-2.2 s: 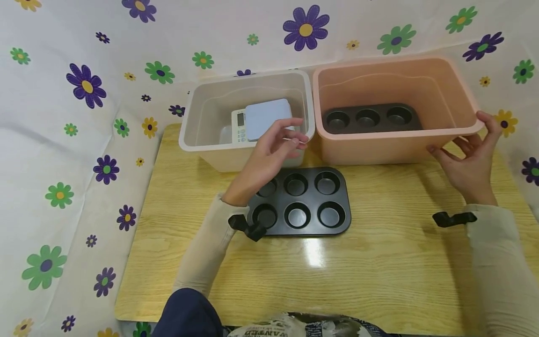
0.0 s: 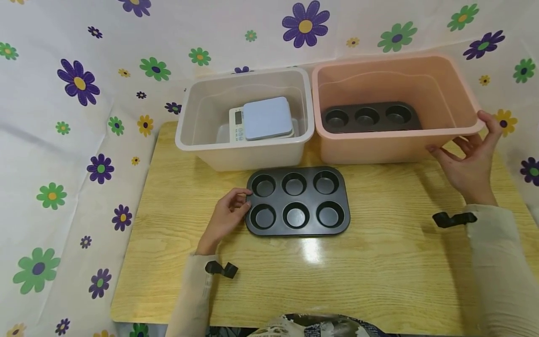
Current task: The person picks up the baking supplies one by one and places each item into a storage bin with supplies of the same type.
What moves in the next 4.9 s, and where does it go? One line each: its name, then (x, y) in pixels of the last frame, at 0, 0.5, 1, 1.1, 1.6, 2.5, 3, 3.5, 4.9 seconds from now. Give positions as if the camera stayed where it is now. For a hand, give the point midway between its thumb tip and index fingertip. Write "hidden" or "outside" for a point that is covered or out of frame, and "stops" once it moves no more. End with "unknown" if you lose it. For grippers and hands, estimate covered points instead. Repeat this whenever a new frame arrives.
dark six-cup muffin pan: (297, 201) (298, 201) (297, 201) (297, 200) (299, 196) (312, 170) (337, 132) (362, 109) (382, 99)
left hand: (254, 198) (253, 196) (251, 195) (250, 194) (245, 191) (245, 166) (262, 130) (290, 104) (337, 82)

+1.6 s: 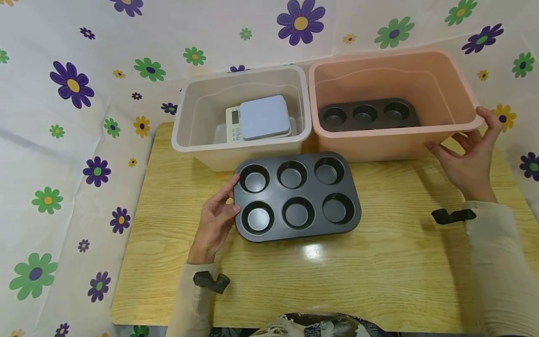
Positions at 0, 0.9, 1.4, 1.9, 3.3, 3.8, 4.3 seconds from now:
dark six-cup muffin pan: (296, 196) (309, 170) (333, 131) (359, 107) (379, 96) (380, 103) hidden
left hand: (242, 191) (242, 167) (258, 130) (286, 103) (333, 80) (346, 82) unknown

